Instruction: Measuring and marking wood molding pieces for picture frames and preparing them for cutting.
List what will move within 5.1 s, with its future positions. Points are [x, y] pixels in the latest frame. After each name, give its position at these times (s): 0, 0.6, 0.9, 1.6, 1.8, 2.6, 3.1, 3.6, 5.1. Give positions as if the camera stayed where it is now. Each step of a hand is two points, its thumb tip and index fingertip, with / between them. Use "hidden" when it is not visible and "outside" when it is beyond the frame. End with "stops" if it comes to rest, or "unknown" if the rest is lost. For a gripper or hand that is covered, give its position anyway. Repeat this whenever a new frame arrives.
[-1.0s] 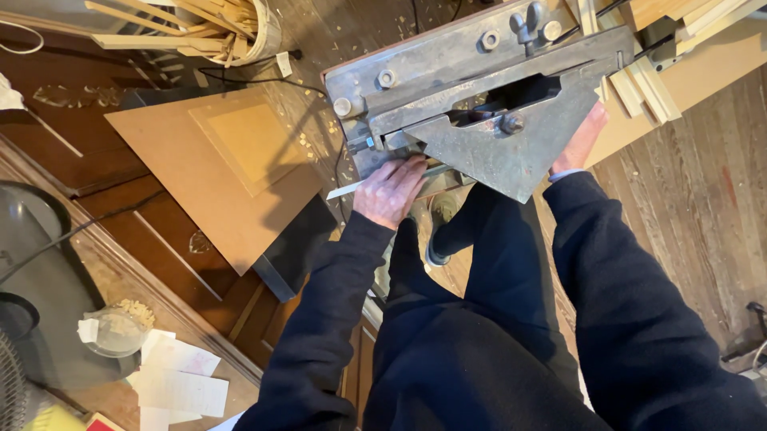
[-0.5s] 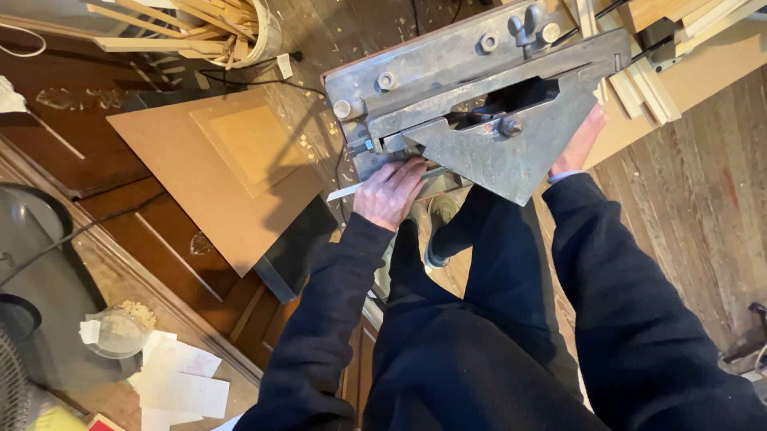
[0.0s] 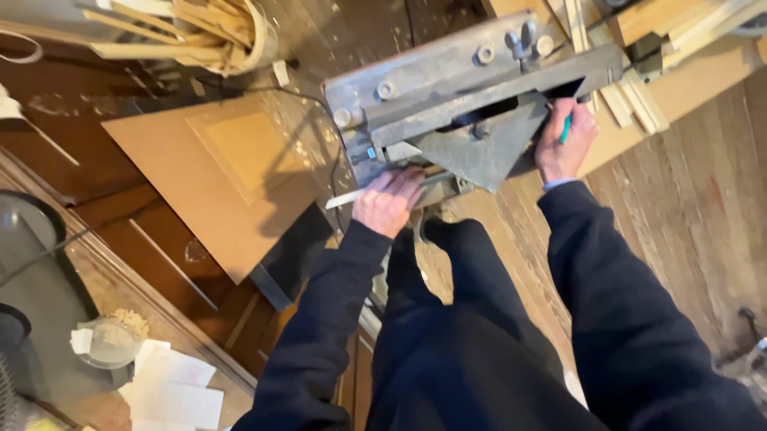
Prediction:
light wood molding strip: [369, 192] [368, 186] [368, 189] [377, 339] [529, 316] [732, 182] [700, 166] outside outside
light wood molding strip: hidden hidden [569, 93] [648, 137] outside outside outside outside outside
teal pencil: [566, 128] [554, 121] [580, 106] [664, 150] outside [658, 205] [664, 201] [669, 235] [715, 405]
left hand: [419, 187]/[419, 172] [421, 178]/[419, 158] [407, 186]/[406, 170] [354, 322]/[375, 264] [519, 295]/[538, 217] [684, 252]/[713, 148] [654, 235]/[680, 157] outside outside
right hand: [562, 98]/[554, 106] [546, 103]/[551, 91] [562, 85]/[568, 80] [621, 136]/[643, 119] outside [570, 232]/[582, 176] [568, 227]/[586, 169] [578, 246]/[618, 200] [626, 398]/[667, 382]

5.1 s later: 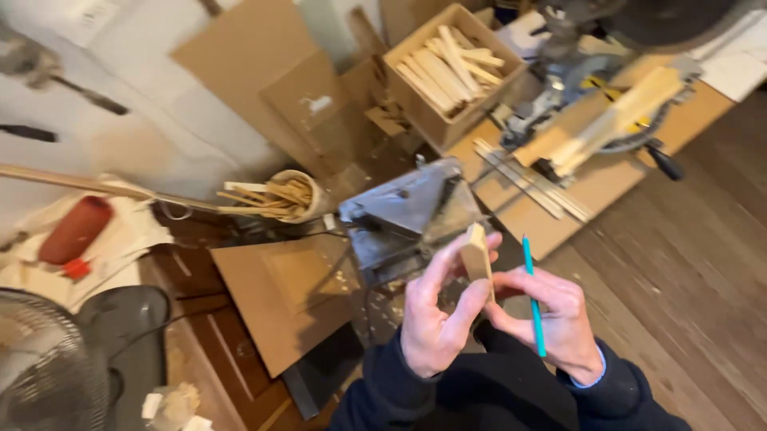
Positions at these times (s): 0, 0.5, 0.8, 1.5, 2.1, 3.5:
light wood molding strip: [475, 257] [604, 260] [606, 224] [489, 144] hidden hidden
light wood molding strip: [483, 261] [661, 257] [707, 207] [645, 140] [528, 160] [546, 157]
teal pencil: [533, 296] [663, 282] [695, 235] [661, 191] [543, 196] [612, 175]
left hand: [478, 279]/[476, 239] [615, 278]/[606, 256] [621, 240]/[605, 222] [498, 148]/[484, 146] [525, 143]/[497, 137] [603, 222]/[592, 209]
right hand: [489, 304]/[497, 281] [624, 292]/[615, 277] [664, 253]/[645, 243] [625, 205]/[628, 190] [526, 201]/[533, 194] [623, 189]/[613, 181]

